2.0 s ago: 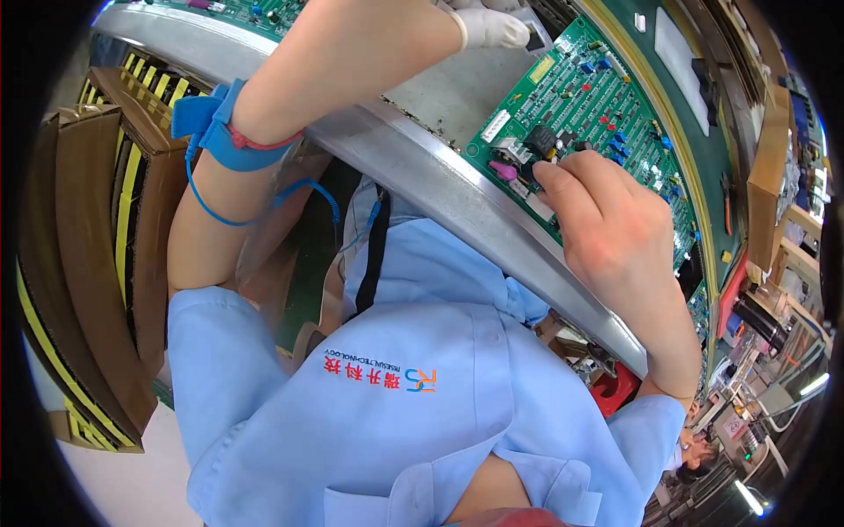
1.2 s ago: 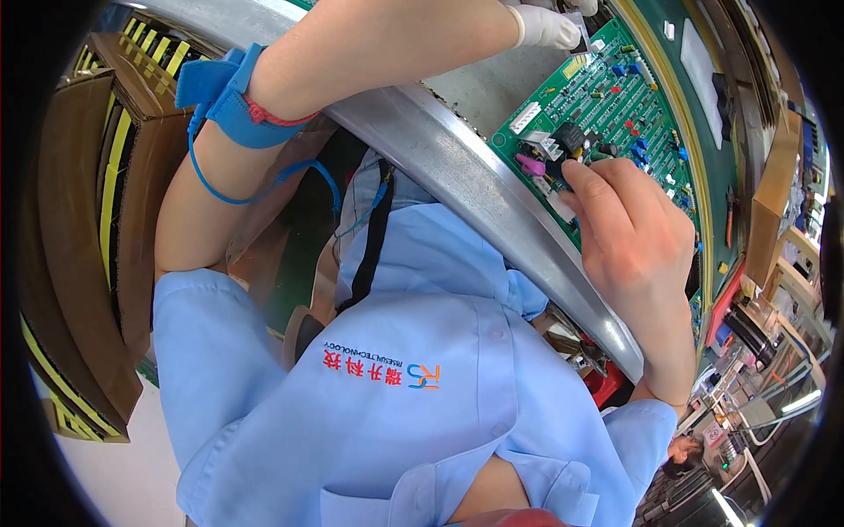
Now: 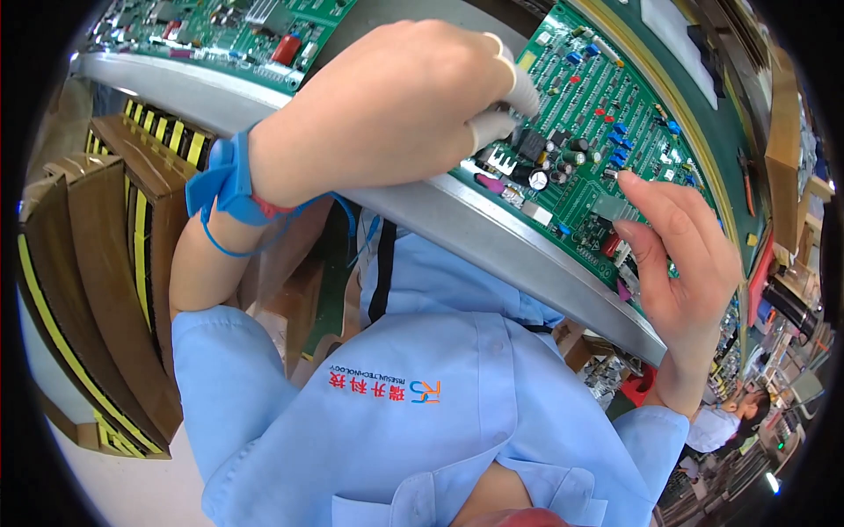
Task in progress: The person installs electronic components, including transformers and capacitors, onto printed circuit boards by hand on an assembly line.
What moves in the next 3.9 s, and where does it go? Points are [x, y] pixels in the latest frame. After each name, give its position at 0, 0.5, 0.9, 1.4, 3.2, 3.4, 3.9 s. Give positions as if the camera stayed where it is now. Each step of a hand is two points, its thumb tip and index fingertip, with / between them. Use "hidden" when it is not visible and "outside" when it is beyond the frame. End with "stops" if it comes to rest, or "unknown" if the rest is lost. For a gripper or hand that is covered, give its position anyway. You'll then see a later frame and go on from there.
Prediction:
yellow and black transformer: hidden hidden hidden hidden [305, 435] [386, 437] [609, 283]
left hand: [484, 111]/[517, 102] [477, 138]/[511, 125] [473, 137]/[523, 123] unknown
right hand: [628, 221]/[626, 177] [647, 222]/[654, 189] [651, 221]/[659, 189] [691, 229]/[694, 184] [624, 347]/[625, 345] [631, 348]/[630, 351] [614, 371]/[620, 366]

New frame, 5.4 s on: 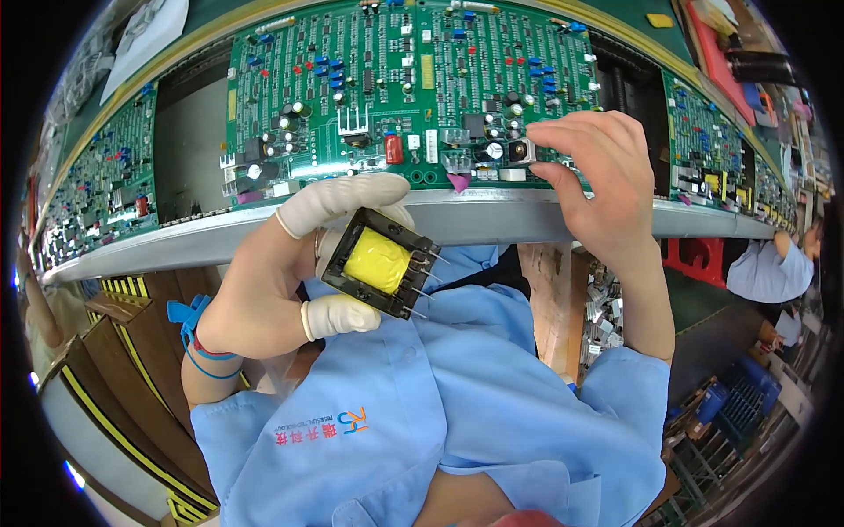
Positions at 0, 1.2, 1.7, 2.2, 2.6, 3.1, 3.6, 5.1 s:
yellow and black transformer: [378, 261] [388, 245] [412, 236] [568, 124] [573, 139] [569, 146] [579, 142] [579, 142]
left hand: [379, 345]/[394, 184] [404, 316]/[368, 159] [435, 310]/[392, 143] [541, 159]/[582, 84] [543, 156]/[598, 87] [532, 154]/[591, 98] [464, 169]/[534, 18] [164, 508]/[155, 505]
right hand: [549, 163]/[542, 137] [544, 162]/[532, 141] [542, 170]/[527, 147] [709, 252]/[719, 238] [634, 290]/[648, 284] [639, 290]/[652, 288] [636, 258]/[641, 248] [732, 208]/[724, 184]

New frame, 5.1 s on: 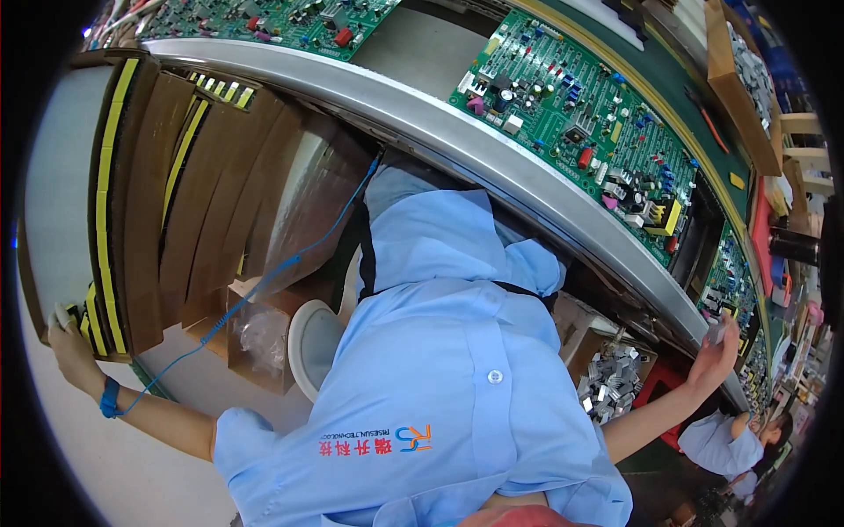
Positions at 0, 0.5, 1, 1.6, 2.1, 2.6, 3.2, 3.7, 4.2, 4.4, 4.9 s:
yellow and black transformer: hidden hidden [247, 191] [384, 155] [411, 130] [577, 85] [582, 125] [592, 123] [591, 124] [593, 124] [596, 132]
small metal heat sink: [716, 332] [638, 120] [559, 102] [524, 110] [530, 109] hidden hidden hidden hidden hidden hidden
right hand: [732, 331]/[731, 313] [648, 144]/[636, 107] [570, 130]/[566, 91] [547, 143]/[544, 112] [551, 139]/[541, 110] [659, 167]/[675, 132] [671, 194]/[689, 167] [666, 196]/[686, 169] [663, 212]/[684, 186] [665, 229]/[685, 205] [662, 233]/[684, 208]

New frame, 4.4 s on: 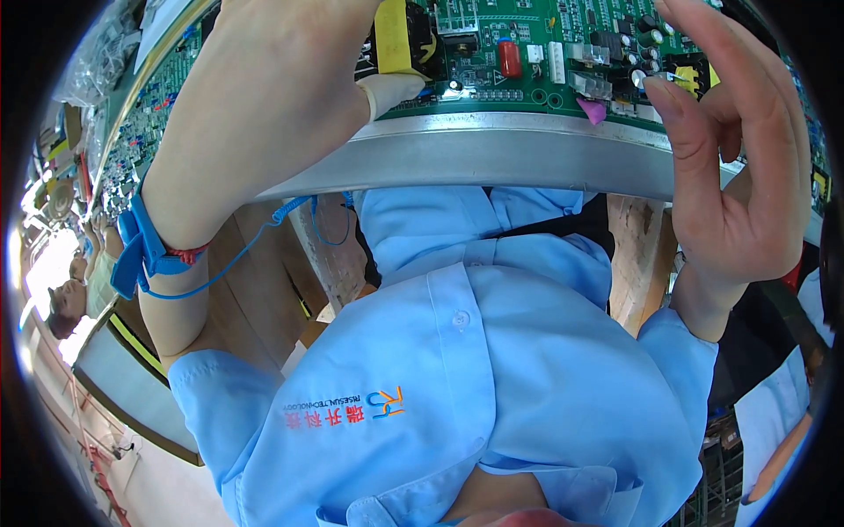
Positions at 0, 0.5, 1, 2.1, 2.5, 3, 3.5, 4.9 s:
green circuit board: [475, 33] [475, 33] [475, 33] [475, 33] outside outside [741, 54] hidden
green circuit board: [622, 46] [622, 46] [622, 46] [622, 46] [759, 77] [786, 99] hidden hidden
green circuit board: [167, 110] [167, 110] [167, 110] [167, 110] [167, 110] [167, 110] [167, 110] [220, 94]
green circuit board: hidden hidden hidden [70, 200] [70, 200] [70, 200] [70, 200] [134, 160]
yellow and black transformer: [401, 37] [417, 43] [421, 44] [681, 67] stops
left hand: [389, 94]/outside [385, 86]/outside [364, 52]/outside [263, 46]/[281, 9] [425, 17]/outside [496, 13]/outside [444, 61]/outside [146, 103]/[143, 118]
right hand: [690, 113]/[708, 60] [686, 121]/[709, 67] [671, 96]/[688, 34] [361, 205]/[311, 173] [467, 169]/[410, 109] [526, 148]/[492, 83] [667, 154]/[668, 90] unknown

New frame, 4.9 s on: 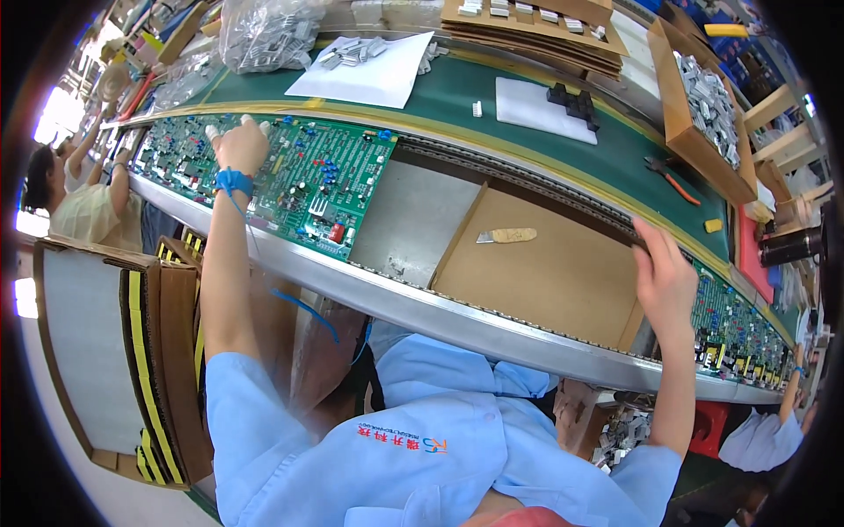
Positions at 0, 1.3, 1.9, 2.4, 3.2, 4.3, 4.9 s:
green circuit board: [323, 184] [526, 251] [526, 251] [518, 252] [528, 258] stops
green circuit board: [224, 161] [393, 218] stops
white plastic connector: hidden [466, 108] [514, 169] [519, 178] [527, 183] stops
white plastic connector: hidden hidden hidden [441, 150] [451, 268] [461, 275] [461, 275]
white plastic connector: [477, 109] [477, 109] [477, 109] [477, 109] hidden hidden [459, 107]
left hand: [263, 125]/[246, 131] [433, 103]/[429, 98] [419, 108]/[416, 108] [430, 152]/[433, 145] [440, 276]/[428, 279] [405, 78]/[394, 78] [397, 70]/[394, 71]
right hand: [642, 251]/[638, 220] [470, 104]/[474, 100] [527, 169]/[528, 169] [529, 178]/[533, 177] [477, 107]/[479, 108] [477, 120]/[469, 114] [470, 108]/[458, 103]

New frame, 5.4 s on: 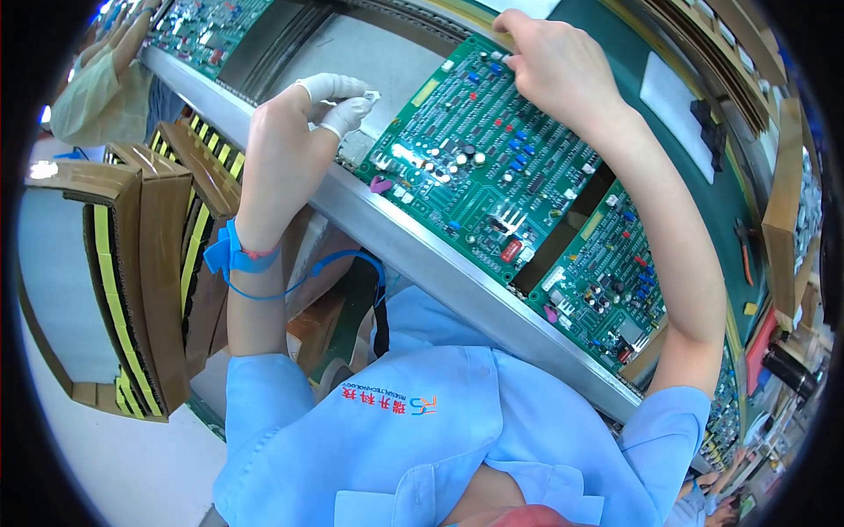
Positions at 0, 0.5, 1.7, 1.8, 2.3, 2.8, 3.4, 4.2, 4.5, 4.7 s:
white plastic connector: [371, 97] [372, 136] [374, 150] [374, 150] [374, 150] hidden hidden hidden hidden hidden
left hand: [365, 101]/[365, 89] [368, 133]/[358, 128] [368, 121]/[348, 114] [359, 90]/[342, 86] outside outside [692, 106]/[714, 111] [709, 133]/[711, 124] [701, 131]/[704, 119] [704, 141]/[713, 129]
right hand: [518, 53]/[506, 30] [523, 54]/[501, 26] [534, 59]/[522, 35] [527, 58]/[509, 30] [697, 121]/[702, 95] [701, 153]/[711, 135] [763, 129]/[772, 114] [744, 47]/[741, 46] [737, 43]/[736, 42] [744, 52]/[741, 47]

